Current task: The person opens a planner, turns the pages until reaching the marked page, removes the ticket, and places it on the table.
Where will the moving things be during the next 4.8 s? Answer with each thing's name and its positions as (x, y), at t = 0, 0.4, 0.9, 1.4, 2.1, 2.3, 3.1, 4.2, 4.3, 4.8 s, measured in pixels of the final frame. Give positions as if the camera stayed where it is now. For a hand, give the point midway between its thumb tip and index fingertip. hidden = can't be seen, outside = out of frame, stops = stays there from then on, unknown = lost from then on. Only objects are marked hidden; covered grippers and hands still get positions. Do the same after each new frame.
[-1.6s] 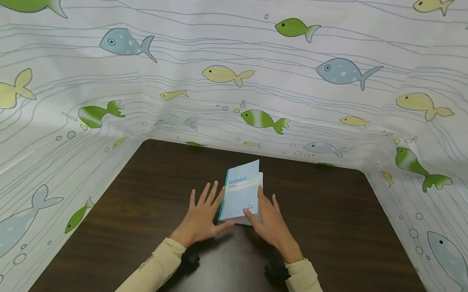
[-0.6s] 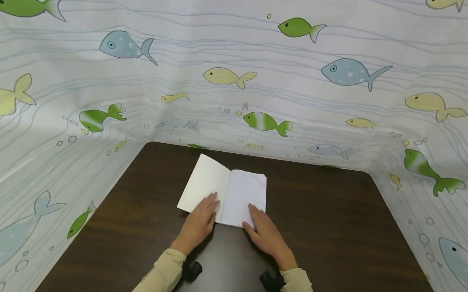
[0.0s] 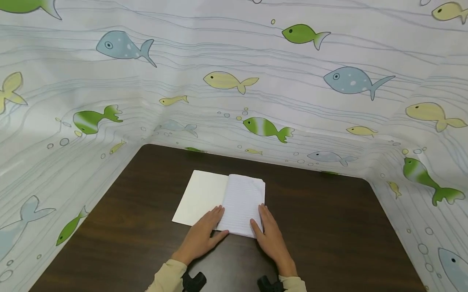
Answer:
left hand: (221, 222) (221, 222) (219, 220) (217, 218) (190, 204) (190, 204) (215, 219) (218, 218) (217, 218) (216, 215)

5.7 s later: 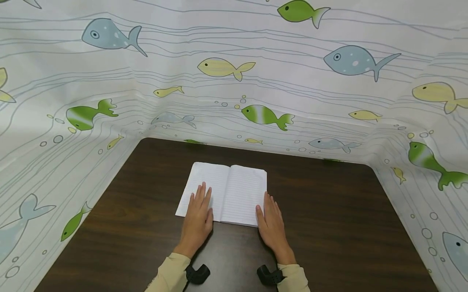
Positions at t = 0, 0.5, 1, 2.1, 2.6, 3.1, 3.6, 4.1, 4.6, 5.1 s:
left hand: (206, 202) (213, 208) (213, 208) (217, 211) (201, 202) (215, 209) (214, 209) (215, 208) (219, 210) (220, 213)
right hand: (258, 202) (256, 204) (256, 204) (248, 208) (254, 203) unknown

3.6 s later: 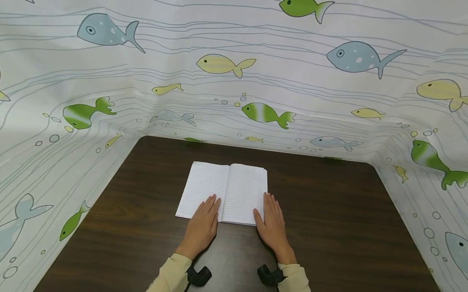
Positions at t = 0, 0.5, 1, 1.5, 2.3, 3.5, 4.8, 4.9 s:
right hand: (256, 203) (256, 204) (248, 208) (247, 212) (253, 208) stops

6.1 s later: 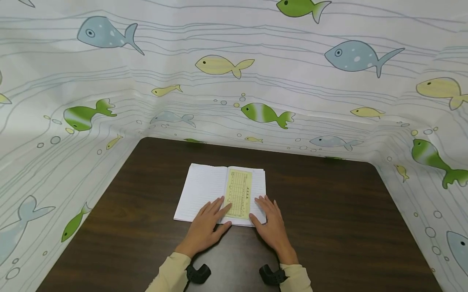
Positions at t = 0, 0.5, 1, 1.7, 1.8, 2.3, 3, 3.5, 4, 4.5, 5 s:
yellow paper ticket: (238, 194) (243, 198) (247, 197) (250, 198) (250, 197) (263, 193) (298, 198) (296, 198) (296, 202) stops
left hand: (227, 216) (230, 219) (233, 223) stops
right hand: (248, 208) (249, 208) (258, 201) (262, 199) (262, 199) (273, 201) (307, 201) (306, 202) (306, 202) (307, 201) (310, 199)

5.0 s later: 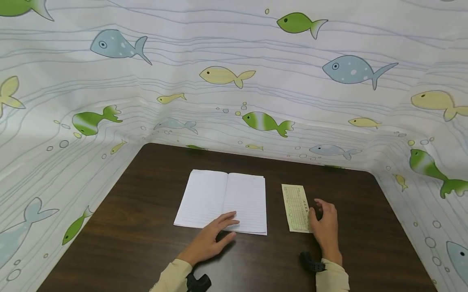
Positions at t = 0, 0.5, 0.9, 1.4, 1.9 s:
light blue planner notebook: (224, 201) (224, 201) (224, 202) (242, 203) (242, 204)
left hand: (233, 231) (198, 210) (177, 204) (227, 207) (234, 225)
right hand: (310, 206) (243, 217) (239, 220) (256, 207) (243, 216)

